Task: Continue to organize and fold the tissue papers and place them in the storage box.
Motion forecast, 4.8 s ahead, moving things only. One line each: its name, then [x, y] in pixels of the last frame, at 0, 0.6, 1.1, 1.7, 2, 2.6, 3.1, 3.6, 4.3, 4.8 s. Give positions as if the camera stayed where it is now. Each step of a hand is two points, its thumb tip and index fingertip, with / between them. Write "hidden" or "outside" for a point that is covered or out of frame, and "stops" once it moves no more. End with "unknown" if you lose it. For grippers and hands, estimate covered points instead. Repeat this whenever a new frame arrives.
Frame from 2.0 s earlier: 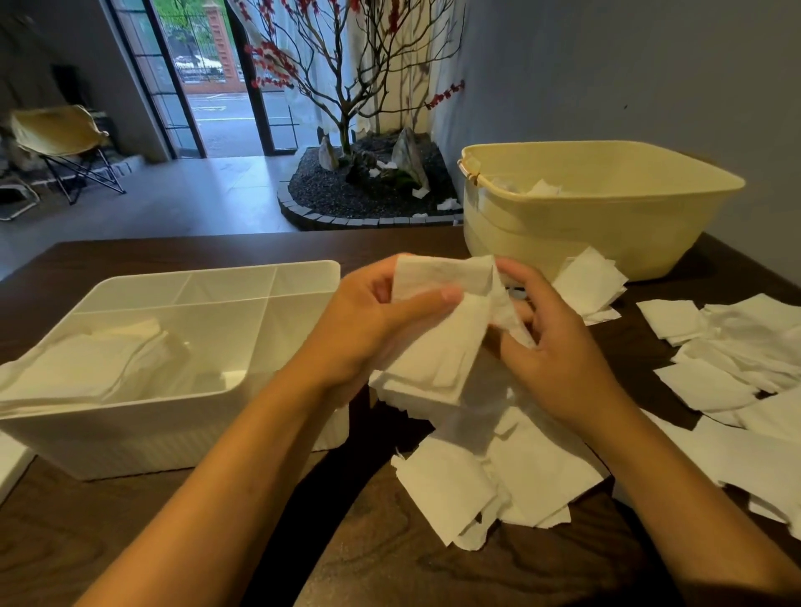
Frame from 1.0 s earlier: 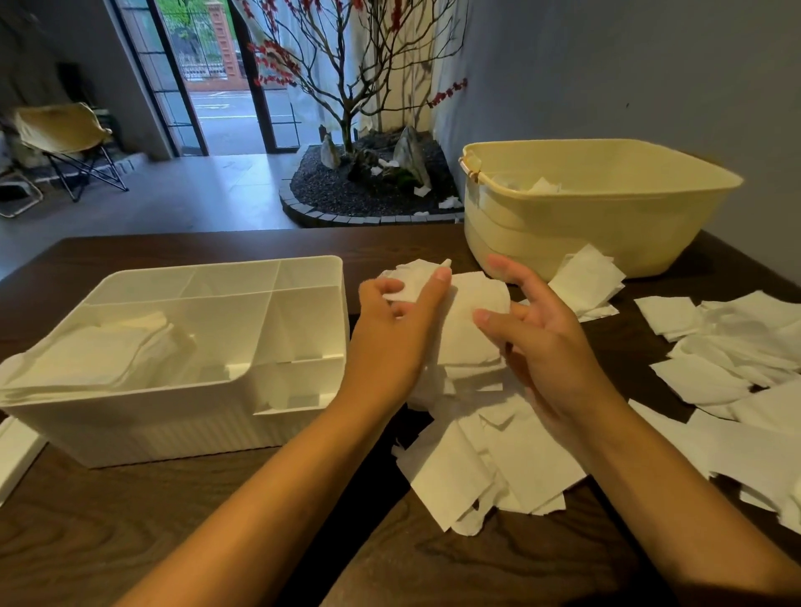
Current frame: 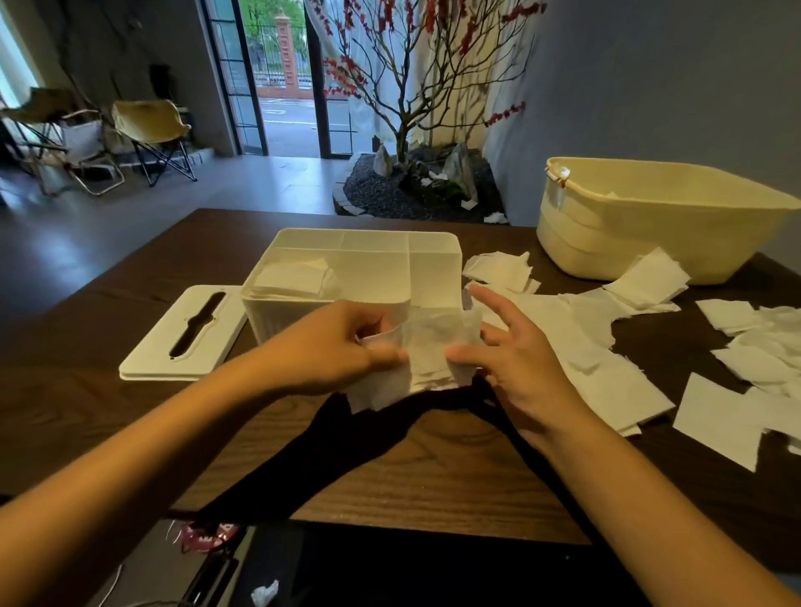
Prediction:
stack of folded white tissues: [423, 353] [394, 368] [397, 371] [396, 372] [390, 374] [397, 372] [403, 380] [405, 374] [408, 400] [410, 409]
left hand: [411, 350]/[391, 360] [386, 376]/[366, 336] [392, 389]/[375, 341] [380, 394]/[366, 377] [390, 385]/[367, 355] [383, 384]/[369, 351] [374, 390]/[372, 374] [384, 386]/[390, 372] [370, 414]/[398, 384] [359, 436]/[377, 400]
right hand: [446, 355]/[467, 286] [416, 372]/[402, 337] [414, 378]/[412, 326] [423, 373]/[418, 338] [419, 355]/[410, 343] [424, 375]/[440, 319] [419, 387]/[418, 377] [428, 374]/[424, 347] [438, 395]/[434, 389] [452, 410]/[429, 377]

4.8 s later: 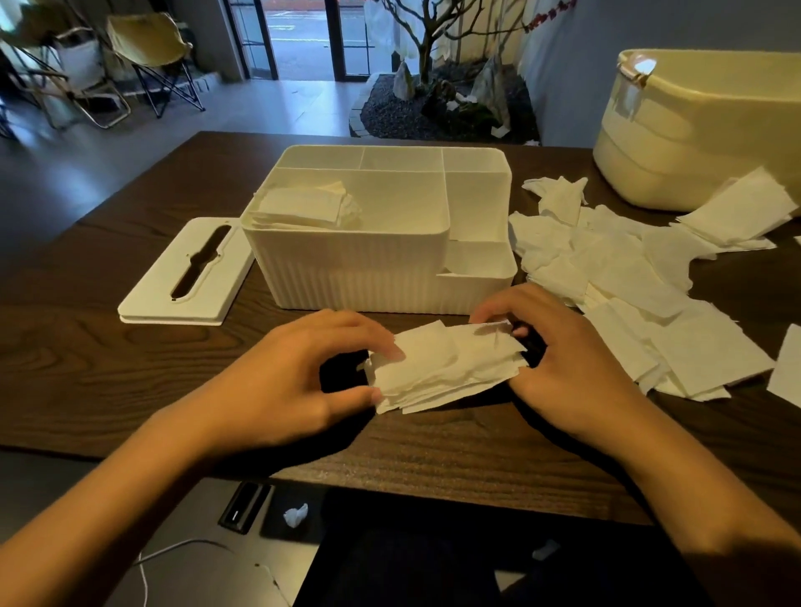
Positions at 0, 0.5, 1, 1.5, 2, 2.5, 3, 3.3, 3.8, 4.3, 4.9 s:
stack of folded white tissues: [444, 363] [442, 367] [420, 362] [437, 367] [432, 369] [430, 359] [439, 350] [434, 358] [440, 367] [446, 361] [448, 374]
left hand: [385, 392]/[405, 352] [381, 336]/[395, 331] [398, 308]/[399, 305] [440, 352]/[412, 275] [388, 362]/[399, 328] [390, 316]/[411, 288] [414, 297]/[416, 265] [419, 304]/[437, 298] [410, 370]/[421, 323] [399, 388]/[422, 340] [405, 327]/[414, 316]
right hand: [492, 363]/[467, 326] [510, 345]/[476, 320] [419, 392]/[417, 311] [459, 328]/[455, 332] [483, 377]/[468, 374] [463, 364]/[455, 349] [429, 373]/[461, 322] [486, 339]/[485, 328] [478, 364]/[466, 362] [472, 392]/[443, 321] [497, 398]/[461, 292]

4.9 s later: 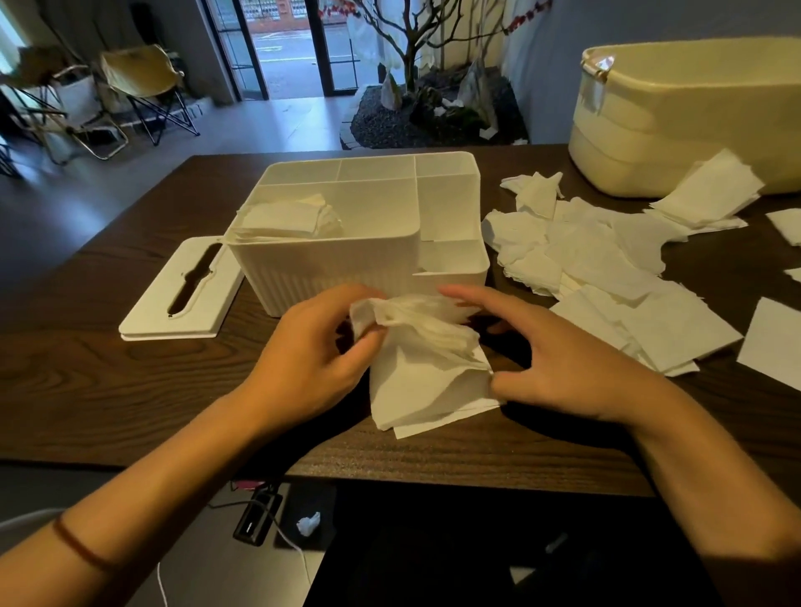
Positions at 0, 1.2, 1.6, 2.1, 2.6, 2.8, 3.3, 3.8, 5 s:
stack of folded white tissues: [428, 365] [468, 388] [485, 433] [519, 496] [466, 331] [447, 312] [446, 330] [437, 336] [342, 175]
left hand: [385, 324]/[394, 314] [466, 454]/[453, 365] [480, 492]/[461, 413] [451, 479]/[472, 452] [428, 319]/[452, 297] [425, 308]/[409, 265] [416, 325]/[414, 281] [423, 329]/[428, 309] [365, 207]/[348, 214]
right hand: [476, 385]/[435, 288] [539, 375]/[478, 326] [537, 383]/[461, 342] [541, 393]/[466, 348] [481, 316]/[464, 275] [476, 296]/[463, 251] [466, 317]/[456, 264] [456, 307]/[446, 293] [395, 183]/[383, 169]

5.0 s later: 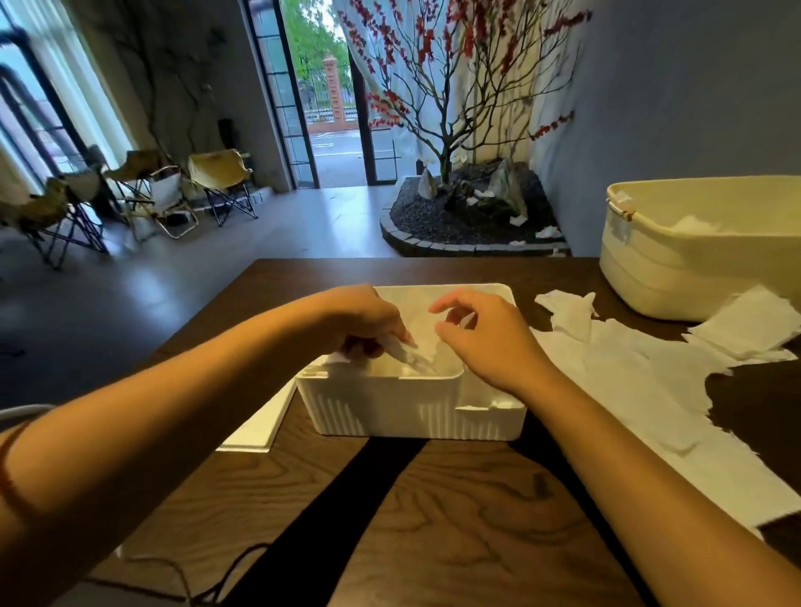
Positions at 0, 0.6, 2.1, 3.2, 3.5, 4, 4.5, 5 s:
stack of folded white tissues: [400, 354] [431, 368] [422, 361] stops
bunch of loose white tissues: [657, 419] [657, 419] [657, 419] [674, 452] [673, 456] [652, 379] [648, 356] [651, 349]
long white tissue sheet: hidden hidden hidden hidden hidden hidden [635, 436] [624, 519]
torn twisted tissue strip: hidden hidden hidden [639, 520] [639, 520] [659, 464] [691, 427] [685, 449]
left hand: [410, 339]/[396, 348] [419, 363]/[422, 376] [449, 352]/[454, 346] [679, 459]/[641, 360] [675, 467]/[656, 390] [651, 370]/[630, 340] [659, 409]/[597, 317] [613, 371]/[595, 313]
right hand: [439, 322]/[428, 309] [447, 332]/[431, 316] [489, 319]/[488, 281] [686, 408]/[694, 371] [680, 441]/[664, 388] [648, 363]/[638, 317] [684, 336]/[659, 300] [680, 345]/[667, 308]

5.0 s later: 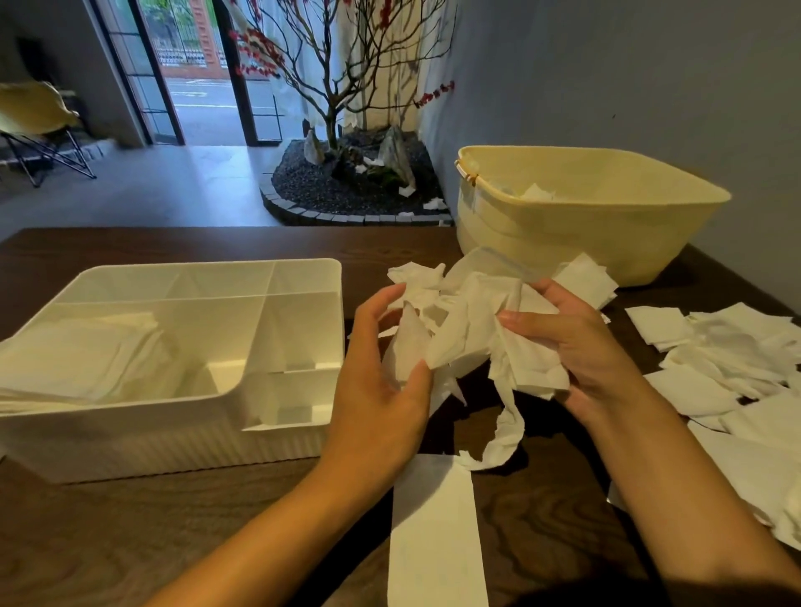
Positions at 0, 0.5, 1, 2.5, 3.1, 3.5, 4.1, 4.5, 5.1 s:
bunch of loose white tissues: [478, 325] [489, 327] [489, 338] [493, 318] [462, 332] [454, 333] [467, 331] [441, 243] [459, 307]
long white tissue sheet: [436, 532] [443, 514] [432, 525] hidden hidden hidden hidden hidden hidden
torn twisted tissue strip: [503, 436] [499, 427] [500, 446] [499, 429] [505, 472] [506, 469] [516, 471] [516, 470] [522, 481]
left hand: [437, 354]/[415, 288] [439, 464]/[461, 391] [425, 504]/[405, 410] [437, 311]/[450, 298] [426, 295]/[445, 292] [389, 277]/[423, 292] [456, 282]/[459, 282] [425, 198]/[433, 199] [434, 282]/[454, 270]
right hand: [503, 320]/[497, 278] [491, 319]/[496, 282] [479, 332]/[488, 295] [503, 315]/[499, 269] [480, 353]/[469, 279] [481, 336]/[484, 288] [489, 341]/[477, 291] [501, 332]/[500, 280] [483, 307]/[485, 279]

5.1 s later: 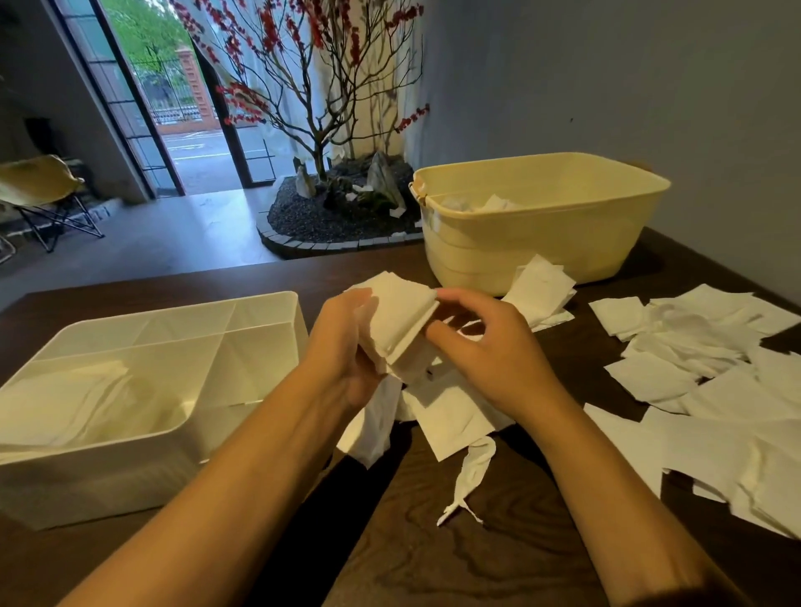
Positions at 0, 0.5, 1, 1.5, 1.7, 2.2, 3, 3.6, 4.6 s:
bunch of loose white tissues: [398, 323] [417, 344] [404, 339] [402, 345] [406, 345] [376, 336] [260, 498] [322, 451] [397, 372]
square folded white tissue: hidden hidden [421, 428] [422, 452] [403, 513] [403, 513] [403, 513] [403, 513] hidden
left hand: [382, 302]/[403, 287] [405, 320]/[413, 314] [397, 316]/[402, 311] [351, 259]/[412, 296] [421, 323]/[421, 307] [360, 300]/[369, 273] [238, 527]/[233, 473] [311, 474]/[311, 460] [378, 376]/[381, 348]
right hand: [423, 320]/[420, 294] [434, 342]/[410, 341] [411, 301]/[406, 357] [403, 351]/[395, 352] [408, 352]/[413, 363] [388, 366]/[381, 346] [293, 514]/[270, 444] [337, 456]/[328, 416] [428, 345]/[414, 333]

